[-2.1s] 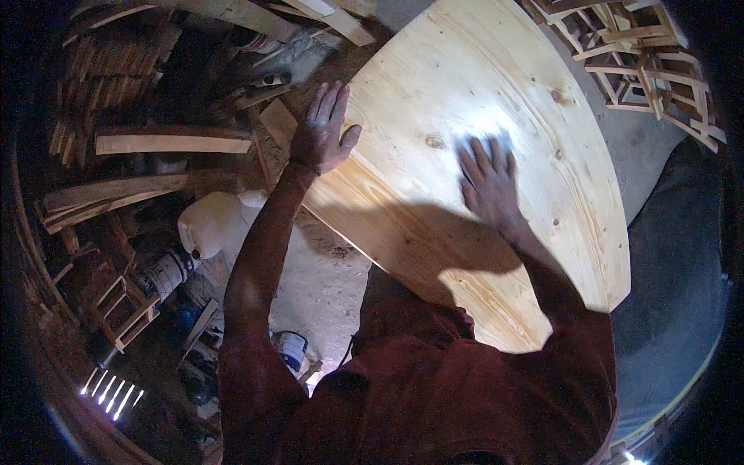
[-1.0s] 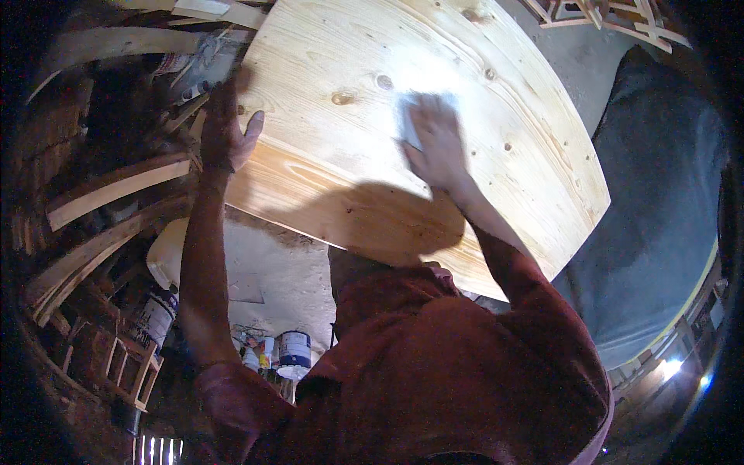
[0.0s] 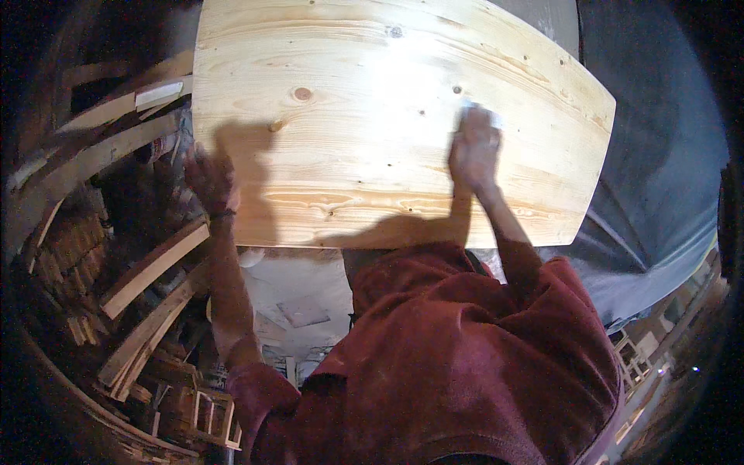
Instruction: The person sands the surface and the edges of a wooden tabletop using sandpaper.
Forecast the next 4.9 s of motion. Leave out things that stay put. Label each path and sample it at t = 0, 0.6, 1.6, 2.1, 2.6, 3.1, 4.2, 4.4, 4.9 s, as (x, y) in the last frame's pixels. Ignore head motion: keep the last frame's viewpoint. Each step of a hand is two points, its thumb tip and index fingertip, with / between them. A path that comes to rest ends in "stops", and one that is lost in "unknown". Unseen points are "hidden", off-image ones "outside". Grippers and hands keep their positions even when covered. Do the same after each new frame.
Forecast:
folded light blue sandpaper: (479, 119) (446, 111) (554, 145) (466, 127) (421, 119) (409, 102) (395, 93) (413, 98) (352, 88)
left hand: (229, 157)/(214, 138) (373, 150)/(364, 116) (417, 144)/(410, 108) (387, 137)/(379, 105) (316, 136)/(295, 107) (268, 142)/(243, 116) (251, 135)/(236, 117) (251, 135)/(235, 115) (266, 136)/(248, 112)
right hand: (452, 140)/(461, 113) (421, 136)/(425, 109) (539, 144)/(553, 136) (448, 148)/(456, 117) (413, 144)/(402, 114) (415, 130)/(392, 107) (416, 116)/(383, 105) (427, 121)/(397, 107) (346, 113)/(330, 85)

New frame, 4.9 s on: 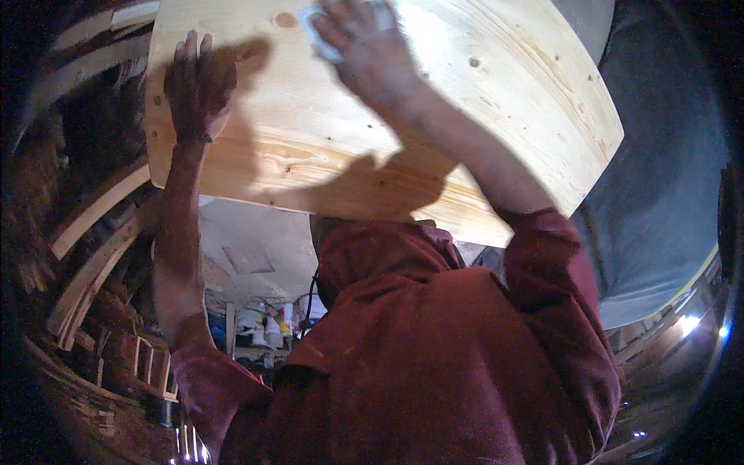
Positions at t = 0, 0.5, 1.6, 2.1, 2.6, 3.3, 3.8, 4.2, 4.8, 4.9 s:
folded light blue sandpaper: (345, 27) (548, 178) (183, 35) (314, 81) (431, 131) (240, 72) (215, 78) (406, 137) (288, 102) (231, 81)
left hand: (229, 69)/(214, 38) (411, 126)/(425, 84) (169, 132)/(156, 122) (169, 139)/(158, 130) (163, 135)/(156, 125) (160, 126)/(154, 118) (163, 127)/(155, 120) (158, 132)/(153, 127) (162, 130)/(149, 126) (160, 128)/(147, 125)
right hand: (329, 54)/(319, 18) (545, 169)/(552, 171) (189, 62)/(170, 48) (323, 116)/(294, 94) (423, 159)/(409, 137) (249, 103)/(225, 90) (223, 110)/(199, 95) (407, 166)/(381, 144) (292, 128)/(267, 113) (253, 116)/(225, 104)

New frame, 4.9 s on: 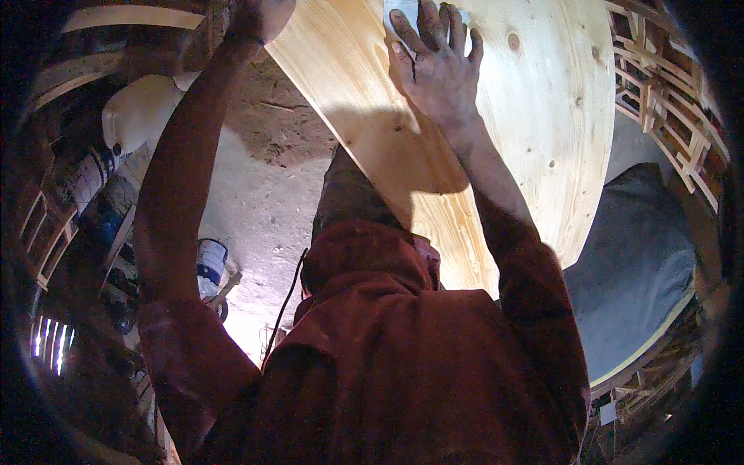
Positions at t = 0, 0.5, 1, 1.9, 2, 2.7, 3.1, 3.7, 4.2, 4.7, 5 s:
folded light blue sandpaper: (424, 21) (428, 55) (459, 105) (415, 18) (448, 92) outside (492, 31) stops
left hand: outside outside outside outside outside outside (373, 35)/(393, 18) (379, 34)/(388, 20) stops
right hand: (403, 60)/(399, 29) (407, 84)/(404, 52) (440, 126)/(432, 95) (390, 45)/(388, 12) (422, 120)/(422, 89) outside (477, 57)/(489, 33) stops

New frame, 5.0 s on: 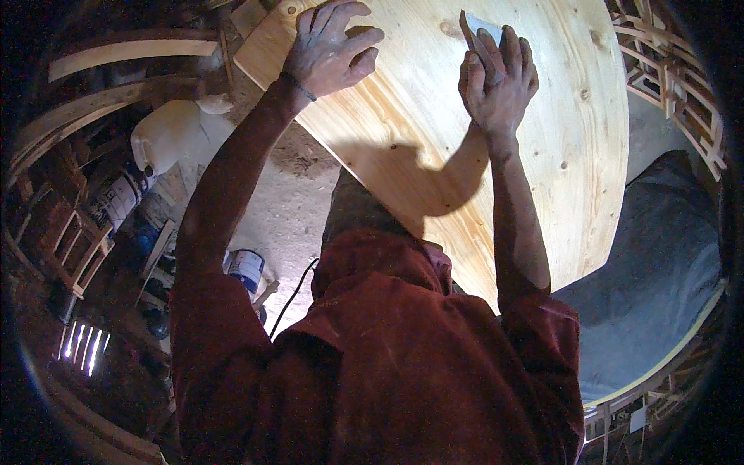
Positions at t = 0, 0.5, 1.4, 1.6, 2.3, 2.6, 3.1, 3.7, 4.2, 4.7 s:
folded light blue sandpaper: (482, 35) (484, 33) (482, 33) (483, 32) (483, 32) (482, 34) (465, 138) (417, 124) (412, 117) (382, 61)
left hand: (371, 52)/(378, 37) (372, 47)/(377, 37) (369, 49)/(377, 37) (369, 45)/(379, 35) (359, 55)/(371, 32) (382, 155)/(393, 118) (347, 93)/(320, 59) (310, 44)/(264, 29) (320, 50)/(274, 33) (332, 51)/(300, 24)
right hand: (472, 59)/(482, 35) (472, 58)/(482, 35) (471, 58)/(482, 35) (475, 58)/(481, 33) (474, 56)/(483, 35) (473, 59)/(479, 36) (456, 158)/(457, 131) (407, 139)/(399, 109) (408, 139)/(397, 109) (382, 88)/(371, 61)

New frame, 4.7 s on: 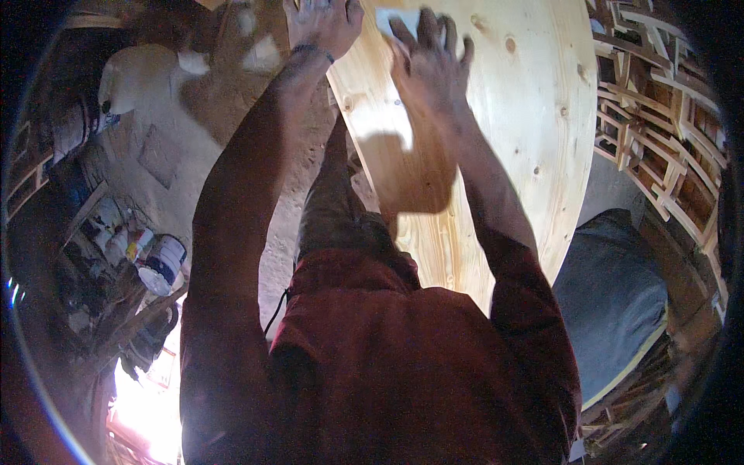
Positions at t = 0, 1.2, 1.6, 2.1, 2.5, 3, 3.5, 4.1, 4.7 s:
folded light blue sandpaper: (408, 30) (473, 105) (472, 103) (477, 101) (424, 222) (339, 52) (336, 67) (360, 99) (340, 76)
left hand: (363, 11)/outside (390, 57)/(389, 56) (388, 54)/(389, 52) (385, 113)/(385, 76) (319, 7)/outside outside outside outside outside
right hand: (398, 53)/(398, 28) (460, 119)/(469, 99) (462, 119)/(469, 99) (462, 117)/(472, 96) (408, 233)/(411, 206) (323, 84)/(328, 50) (324, 103)/(321, 65) (342, 129)/(335, 92) (334, 107)/(321, 79)

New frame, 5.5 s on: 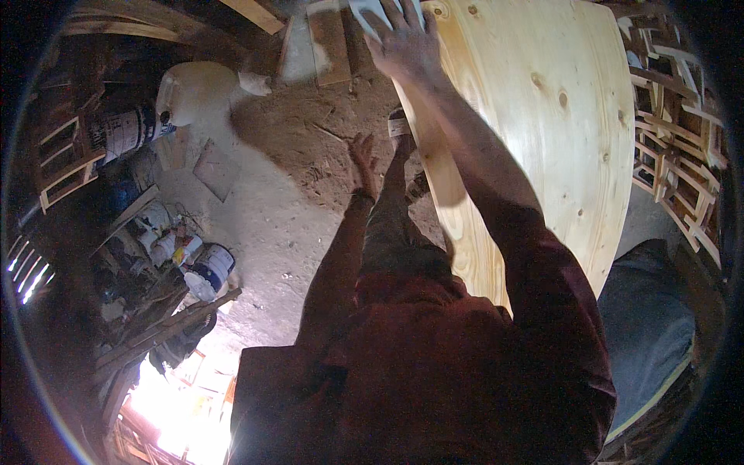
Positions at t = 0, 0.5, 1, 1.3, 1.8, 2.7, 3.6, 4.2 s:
folded light blue sandpaper: (385, 13) (426, 178) (420, 163) (399, 103) (456, 248) (458, 283) (476, 211) (483, 140)
left hand: (348, 144)/(357, 135) (332, 194)/(320, 179) (413, 216)/(402, 188) (363, 207)/(341, 187) (381, 193)/(363, 166) (378, 16)/outside outside outside
right hand: (370, 44)/(365, 17) (409, 203)/(404, 166) (411, 179)/(403, 151) (394, 131)/(384, 102) (435, 257)/(434, 233) (446, 288)/(454, 269) (458, 218)/(474, 201) (459, 150)/(480, 128)

